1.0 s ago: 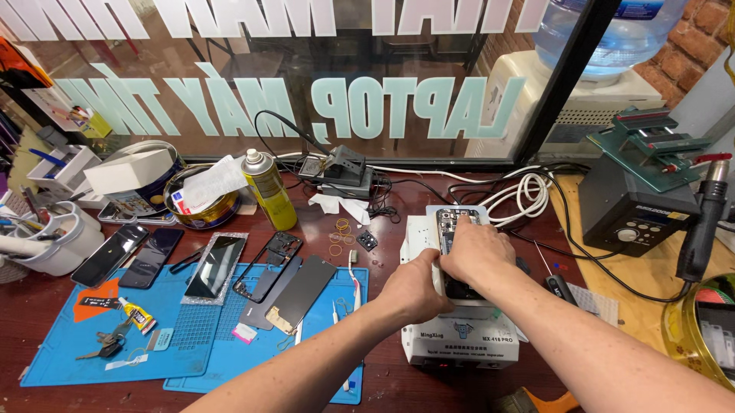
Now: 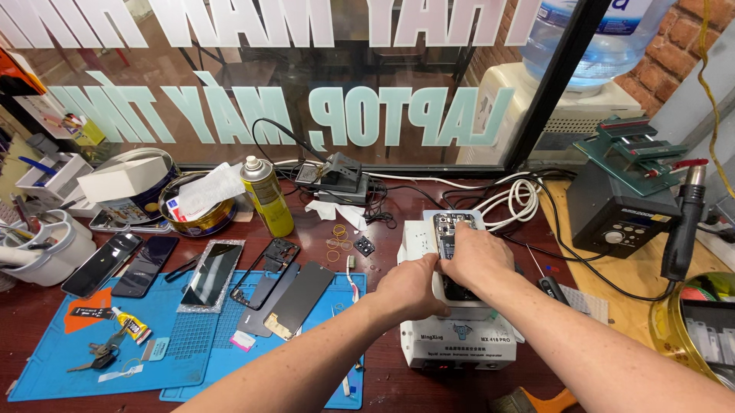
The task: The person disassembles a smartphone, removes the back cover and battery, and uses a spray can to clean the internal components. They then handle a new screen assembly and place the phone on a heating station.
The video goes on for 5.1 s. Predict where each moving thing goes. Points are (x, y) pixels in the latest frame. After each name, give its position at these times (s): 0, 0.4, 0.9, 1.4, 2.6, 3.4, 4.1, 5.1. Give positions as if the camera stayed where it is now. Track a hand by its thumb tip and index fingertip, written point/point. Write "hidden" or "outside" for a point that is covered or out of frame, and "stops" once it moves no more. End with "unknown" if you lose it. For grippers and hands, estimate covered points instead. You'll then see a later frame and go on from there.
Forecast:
left hand: (447, 318)/(435, 269) (443, 314)/(433, 248) (430, 321)/(434, 251) (421, 317)/(432, 250) (425, 316)/(434, 250) (421, 313)/(431, 252) stops
right hand: (441, 268)/(463, 240) (441, 266)/(463, 240) (438, 264)/(465, 238) (440, 264)/(461, 238) (438, 267)/(463, 240) (435, 268)/(464, 239) (436, 267)/(467, 241) (468, 246)/(494, 226)

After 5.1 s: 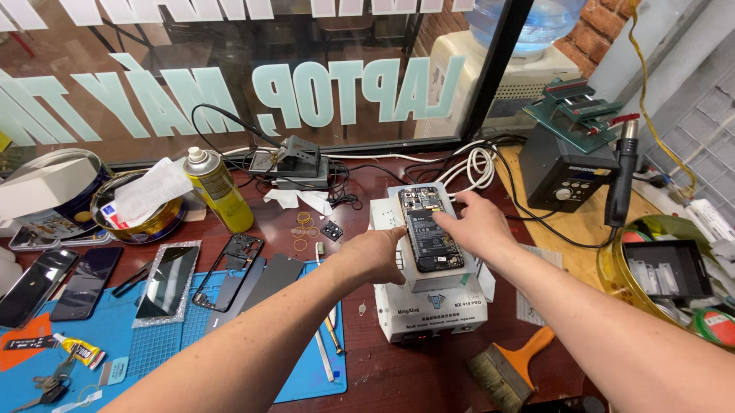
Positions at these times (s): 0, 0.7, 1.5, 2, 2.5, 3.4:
black plastic phone midframe: (227, 272) (227, 272) (227, 272) (227, 272) (229, 270) (250, 244)
left hand: (397, 286)/(402, 225) (419, 282)/(418, 251) (438, 306)/(427, 259) (438, 306)/(426, 261) (261, 286)/(245, 271) (229, 268)/(219, 241)
right hand: (436, 218)/(458, 196) (461, 246)/(451, 254) (472, 249)/(458, 261) (463, 251)/(483, 229) (359, 287)/(354, 281) (290, 253)/(291, 251)

